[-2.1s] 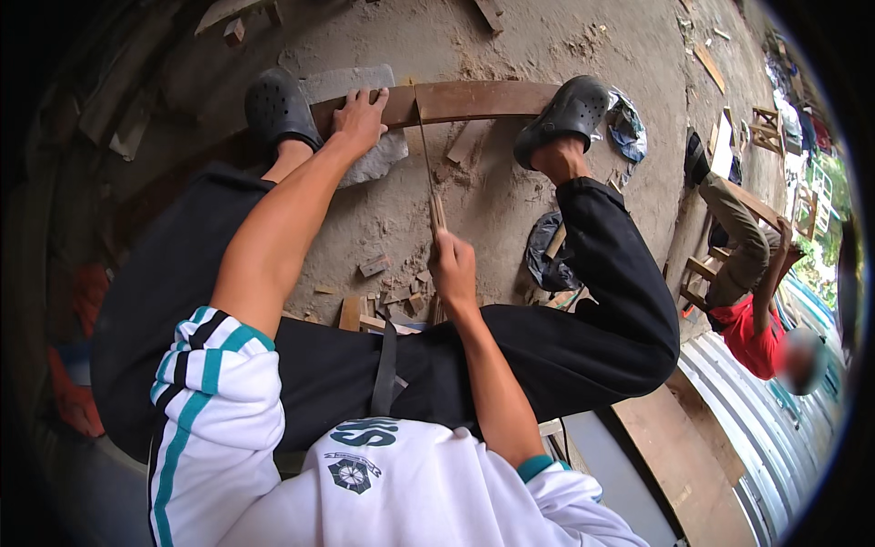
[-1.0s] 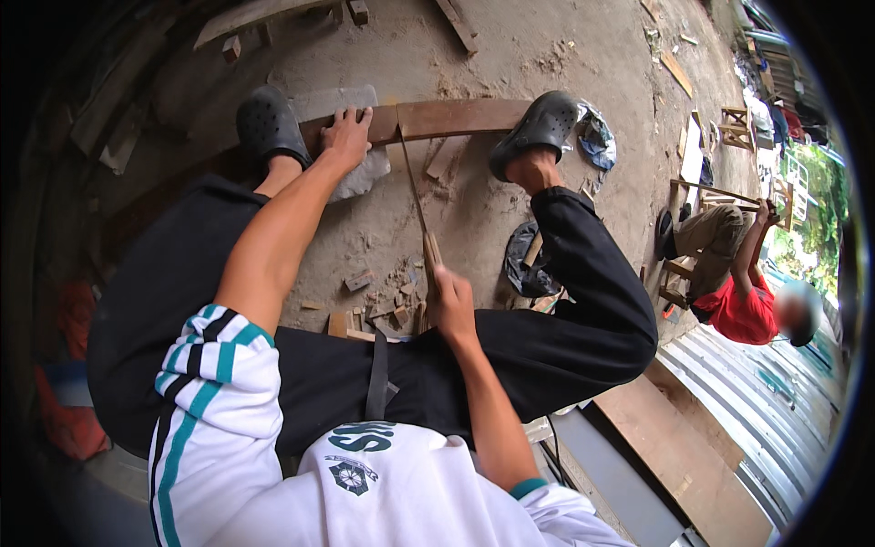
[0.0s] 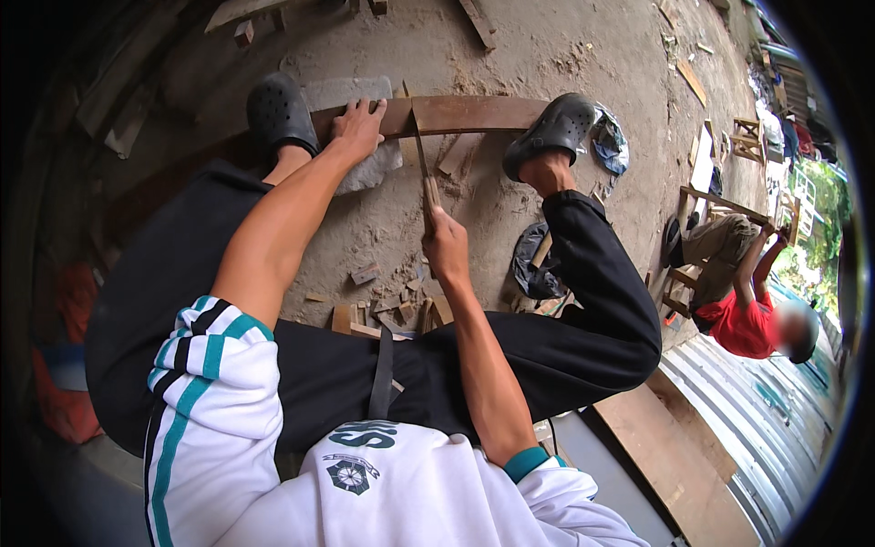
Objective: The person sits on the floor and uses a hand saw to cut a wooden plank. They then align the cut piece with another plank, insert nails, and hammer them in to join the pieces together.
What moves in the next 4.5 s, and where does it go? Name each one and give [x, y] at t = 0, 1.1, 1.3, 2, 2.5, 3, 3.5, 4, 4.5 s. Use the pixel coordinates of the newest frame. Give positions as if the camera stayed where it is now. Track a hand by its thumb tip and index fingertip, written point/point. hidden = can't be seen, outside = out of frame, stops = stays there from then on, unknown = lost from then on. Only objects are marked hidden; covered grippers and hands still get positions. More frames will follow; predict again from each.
hand saw with wooden handle: [425, 170] [427, 178] [436, 231] [429, 188] [432, 220] [433, 219] [428, 191] [432, 192] [431, 204]
right hand: [439, 207]/[432, 236] [440, 214]/[434, 244] [452, 273]/[447, 301] [445, 224]/[437, 255] [444, 260]/[438, 289] [445, 262]/[439, 291] [439, 236]/[433, 264] [444, 233]/[436, 261] [442, 241]/[435, 271]

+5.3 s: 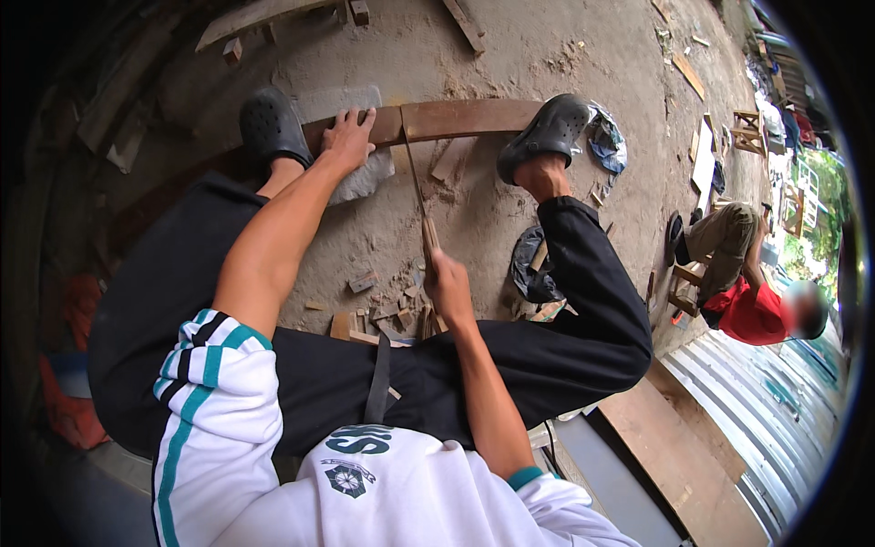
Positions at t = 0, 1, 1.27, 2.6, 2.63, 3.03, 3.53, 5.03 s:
hand saw with wooden handle: [424, 209] [425, 210] [429, 236] [425, 215] [421, 198] [432, 217] [424, 206] [436, 238]
right hand: [437, 262]/[432, 289] [435, 249]/[432, 277] [445, 267]/[441, 298] [439, 257]/[435, 285] [437, 245]/[433, 274] [447, 261]/[441, 286] [438, 248]/[434, 271] [452, 281]/[447, 308]

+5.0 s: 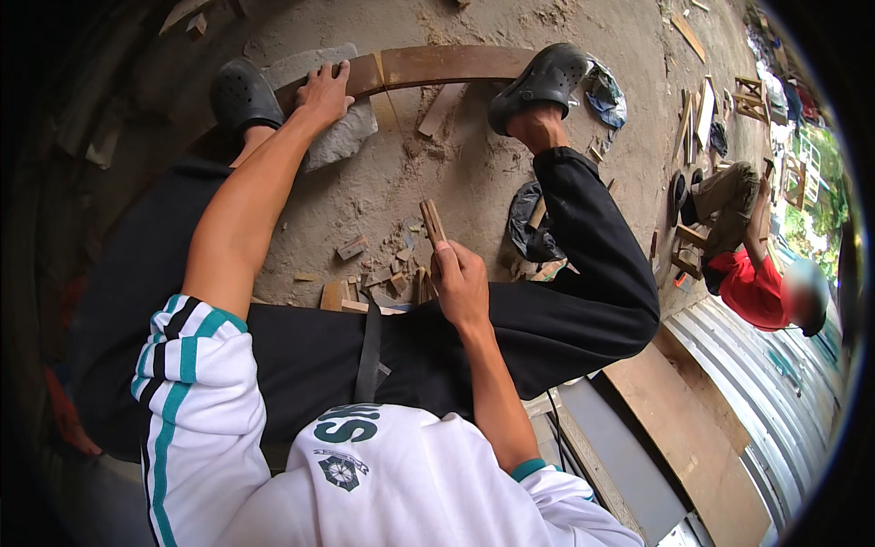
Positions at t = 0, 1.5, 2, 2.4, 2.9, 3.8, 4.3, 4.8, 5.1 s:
hand saw with wooden handle: [424, 196] [527, 196] [534, 177] [522, 175] [516, 174] [556, 176] [710, 144] [688, 70] outside
short brown plank piece: [465, 63] [465, 63] [488, 56] [487, 53] [483, 57] outside outside [471, 25] [381, 8]
left hand: [350, 100]/[346, 62] [374, 87]/[386, 99] [409, 65]/[416, 65] [397, 52]/[403, 62] [432, 54]/[413, 61] outside outside [269, 37]/[286, 40] [186, 87]/[204, 90]
right hand: [443, 241]/[440, 271] [541, 244]/[528, 270] [534, 232]/[522, 260] [517, 230]/[508, 256] [510, 231]/[505, 255] [517, 230]/[522, 239] [663, 151]/[674, 147] [648, 77]/[651, 97] [575, 0]/[584, 5]

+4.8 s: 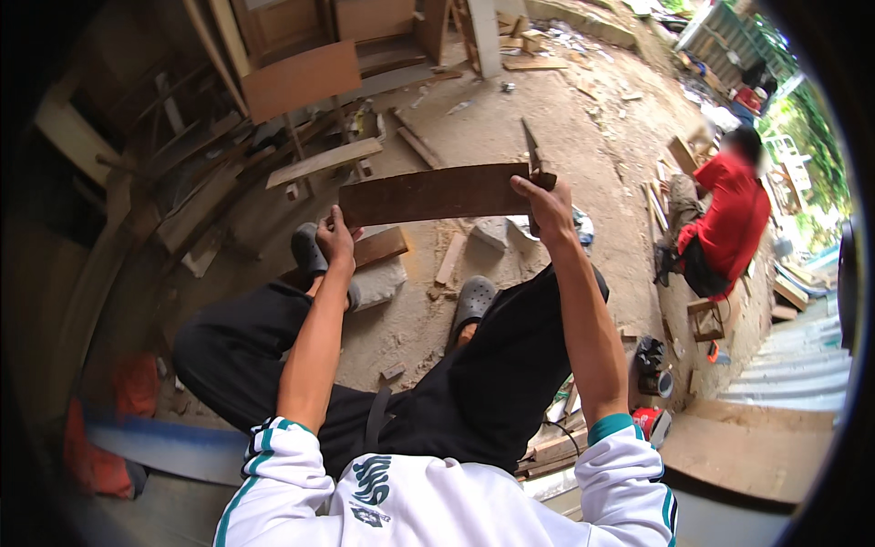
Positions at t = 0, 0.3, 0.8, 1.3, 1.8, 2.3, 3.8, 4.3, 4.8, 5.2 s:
hand saw with wooden handle: [535, 159] [481, 131] [452, 133] [419, 137] [471, 134] [460, 146] [515, 182] [511, 183] [461, 148] [433, 153]
short brown plank piece: [436, 193] [388, 190] [380, 215] [370, 202] [414, 209] [412, 236] [431, 221] [427, 228] [343, 211] [326, 189]
left hand: [335, 208]/[344, 213] [283, 230]/[291, 238] [343, 253]/[321, 261] [391, 212]/[339, 179] [325, 256]/[333, 267] [347, 251]/[355, 262] [335, 231]/[348, 240] [337, 228]/[351, 239] [269, 212]/[278, 225] [264, 193]/[267, 208]
right hand: [516, 178]/[525, 188] [459, 160]/[469, 160] [432, 168]/[441, 153] [402, 172]/[413, 157] [456, 175]/[463, 166] [448, 193]/[457, 181] [512, 197]/[518, 205] [505, 195]/[513, 207] [450, 162]/[459, 169] [426, 166]/[436, 175]

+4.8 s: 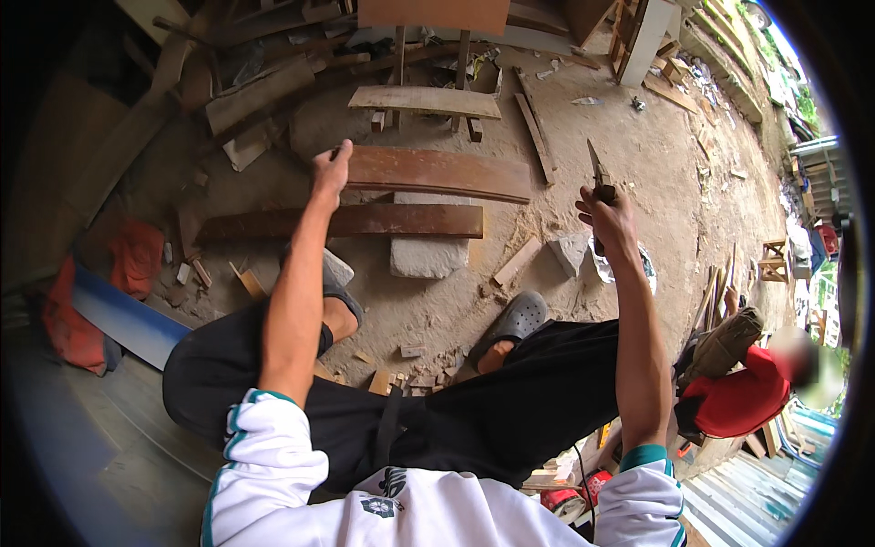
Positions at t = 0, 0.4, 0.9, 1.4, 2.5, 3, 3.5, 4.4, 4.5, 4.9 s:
hand saw with wooden handle: [600, 178] [570, 168] [569, 157] [565, 155] [571, 165] [577, 169] [578, 170] [584, 181] [581, 181] [572, 209]
short brown plank piece: [435, 171] [420, 131] [420, 130] [425, 129] [428, 127] [425, 128] [423, 122] [420, 125] [418, 125] [428, 135]
left hand: [349, 140]/[352, 157] [347, 110]/[344, 126] [340, 112]/[345, 118] [350, 114]/[351, 112] [407, 136]/[436, 113] [403, 139]/[431, 114] [432, 130]/[407, 125] [412, 112]/[413, 109] [409, 112]/[411, 108] [420, 121]/[423, 118]
right hand: [584, 187]/[586, 197] [558, 179]/[562, 192] [558, 174]/[562, 187] [554, 172]/[558, 187] [556, 183]/[566, 198] [560, 189]/[572, 204] [562, 192]/[572, 203] [573, 204]/[585, 215] [570, 204]/[583, 214] [564, 238]/[571, 234]

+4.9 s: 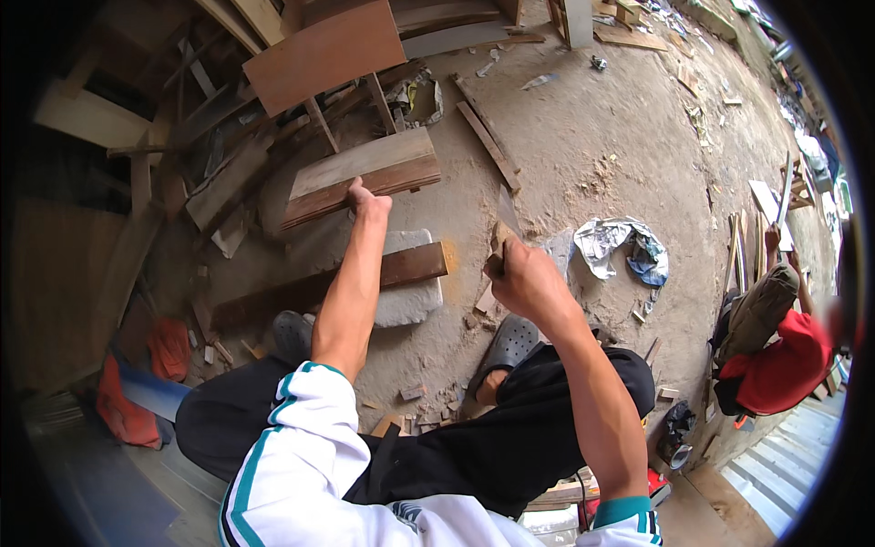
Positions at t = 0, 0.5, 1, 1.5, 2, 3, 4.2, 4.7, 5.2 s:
hand saw with wooden handle: [502, 232] [473, 240] [434, 272] [479, 253] [459, 239] [464, 240] [445, 251] [476, 208] [461, 234]
short brown plank piece: [365, 187] [360, 193] [360, 193] [360, 193] [360, 193] [360, 193] [360, 193] [360, 193] [377, 206]
long dark brown plank: [325, 287] [325, 287] [325, 287] [325, 287] [326, 285] [217, 282] [225, 284] stops
small grey concrete chunk: [325, 335] [325, 335] [325, 335] [325, 335] [325, 335] [325, 335] [298, 345] stops
left hand: [355, 174]/[361, 168] [350, 213]/[357, 230] [239, 271]/[252, 285] [349, 274]/[350, 281] [340, 269]/[360, 267] [222, 277]/[220, 292] [298, 301]/[270, 305] [298, 195]/[284, 200] [347, 143]/[326, 149]
right hand: [498, 270]/[509, 261] [449, 267]/[471, 253] [411, 284]/[440, 273] [459, 312]/[483, 290] [443, 286]/[465, 276] [447, 284]/[470, 272] [426, 291]/[448, 283] [435, 243]/[468, 239] [396, 283]/[432, 263]

